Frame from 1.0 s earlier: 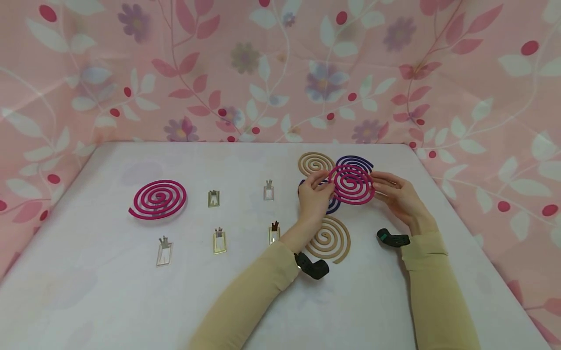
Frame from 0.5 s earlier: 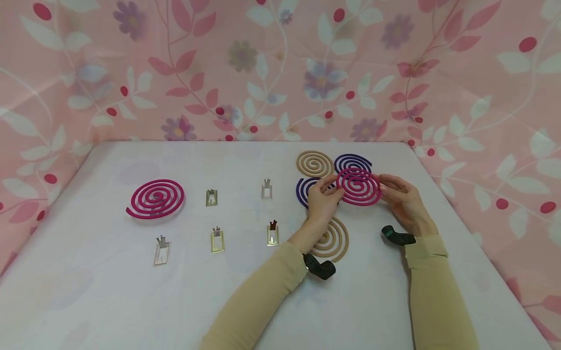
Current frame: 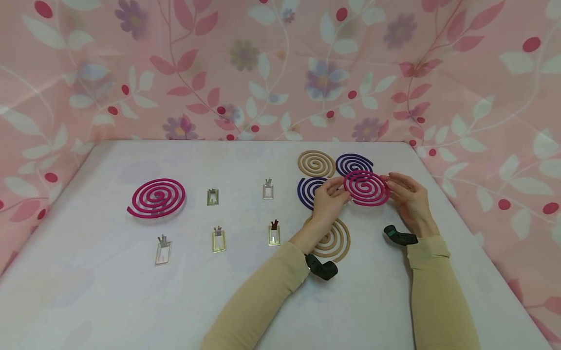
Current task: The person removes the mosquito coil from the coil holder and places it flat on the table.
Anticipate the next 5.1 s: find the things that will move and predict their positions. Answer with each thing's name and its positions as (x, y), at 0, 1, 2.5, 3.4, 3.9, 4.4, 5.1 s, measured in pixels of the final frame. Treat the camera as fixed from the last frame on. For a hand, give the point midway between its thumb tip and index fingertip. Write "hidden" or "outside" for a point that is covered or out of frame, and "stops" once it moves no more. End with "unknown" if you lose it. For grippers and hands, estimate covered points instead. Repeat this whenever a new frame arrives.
magenta spiral mosquito coil: (366, 189) (366, 197) stops
left hand: (347, 186) (348, 193) (354, 195) (349, 193) (348, 192) (332, 167) (300, 138)
right hand: (389, 177) (389, 182) (389, 182) (388, 181) (389, 180) (391, 163) (398, 140)

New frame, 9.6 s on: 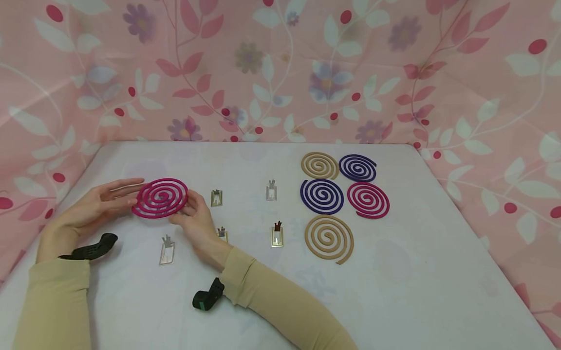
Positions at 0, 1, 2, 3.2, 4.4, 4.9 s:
magenta spiral mosquito coil: (161, 197) (157, 185) (172, 163) (245, 178) (315, 216) (340, 217)
left hand: (133, 190) (128, 176) (140, 151) (220, 173) (291, 207) (317, 208)
right hand: (174, 203) (175, 196) (194, 171) (267, 174) (339, 208) (363, 208)

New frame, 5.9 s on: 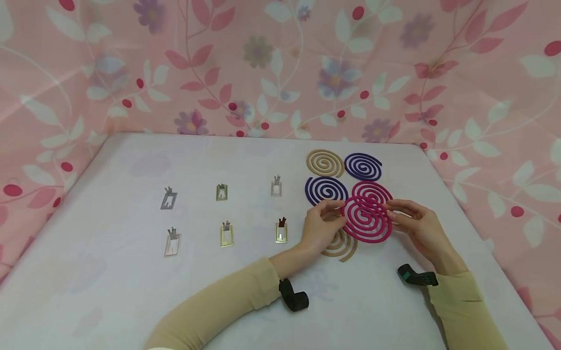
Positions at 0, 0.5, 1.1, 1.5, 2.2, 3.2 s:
magenta spiral mosquito coil: (366, 219) (375, 222) (380, 234) (383, 236) (385, 240) (386, 242)
left hand: (345, 211) (353, 216) (360, 226) (362, 231) (365, 237) (367, 239)
right hand: (388, 208) (395, 209) (400, 213) (402, 216) stops

